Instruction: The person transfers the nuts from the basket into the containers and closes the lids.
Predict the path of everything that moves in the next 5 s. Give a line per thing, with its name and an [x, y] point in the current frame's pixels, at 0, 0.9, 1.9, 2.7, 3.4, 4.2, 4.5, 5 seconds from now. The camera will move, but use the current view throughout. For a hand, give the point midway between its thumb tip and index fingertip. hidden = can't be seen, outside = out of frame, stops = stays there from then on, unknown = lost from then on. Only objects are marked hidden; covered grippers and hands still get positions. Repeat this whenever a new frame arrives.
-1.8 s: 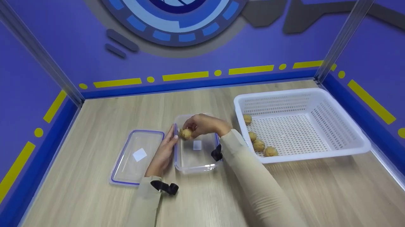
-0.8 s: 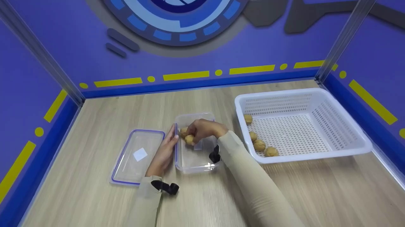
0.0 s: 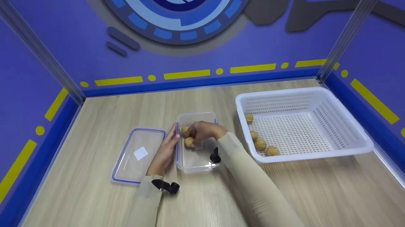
right hand: [193, 145] [191, 141] [196, 129] [213, 116] [234, 108] [249, 111] [250, 116] [250, 121]

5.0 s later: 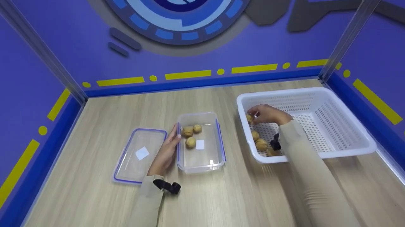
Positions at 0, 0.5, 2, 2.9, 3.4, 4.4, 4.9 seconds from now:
walnut: [251, 118] [251, 123] [255, 119] [250, 112] [246, 109] [220, 113] [209, 116]
right hand: [252, 121] [253, 125] [257, 122] [253, 116] [249, 112] [222, 115] [212, 119]

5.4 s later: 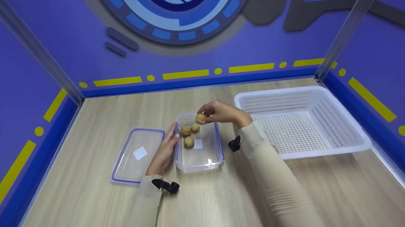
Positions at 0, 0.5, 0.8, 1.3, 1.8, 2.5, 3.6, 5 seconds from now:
walnut: [201, 119] [196, 122] [194, 124] [192, 127] [192, 131] [195, 135] stops
right hand: [203, 122] [199, 125] [197, 126] [195, 129] [195, 133] [198, 135] [200, 138] [203, 124]

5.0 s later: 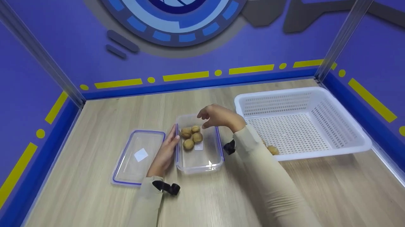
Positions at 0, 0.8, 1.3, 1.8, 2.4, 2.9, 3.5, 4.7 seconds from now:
right hand: [203, 126] [222, 117] [237, 115] [249, 119] [254, 128] [253, 136] stops

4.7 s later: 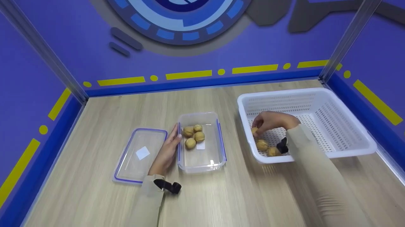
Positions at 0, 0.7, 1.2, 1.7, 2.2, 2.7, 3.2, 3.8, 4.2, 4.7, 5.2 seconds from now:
walnut: [255, 132] [255, 126] [254, 123] [252, 116] [245, 112] [228, 115] [214, 119] [203, 128] [197, 133] [193, 138] [193, 142]
right hand: [257, 136] [257, 130] [257, 127] [254, 120] [246, 117] [230, 119] [216, 123] [206, 131] [201, 137] [197, 141] [197, 144]

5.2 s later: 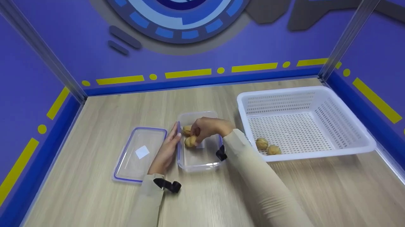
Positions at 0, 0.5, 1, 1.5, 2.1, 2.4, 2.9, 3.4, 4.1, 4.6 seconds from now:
right hand: [197, 143] [199, 145] [200, 145] [202, 145] [200, 146] [200, 142] [205, 134] [216, 126] [235, 120] [247, 119]

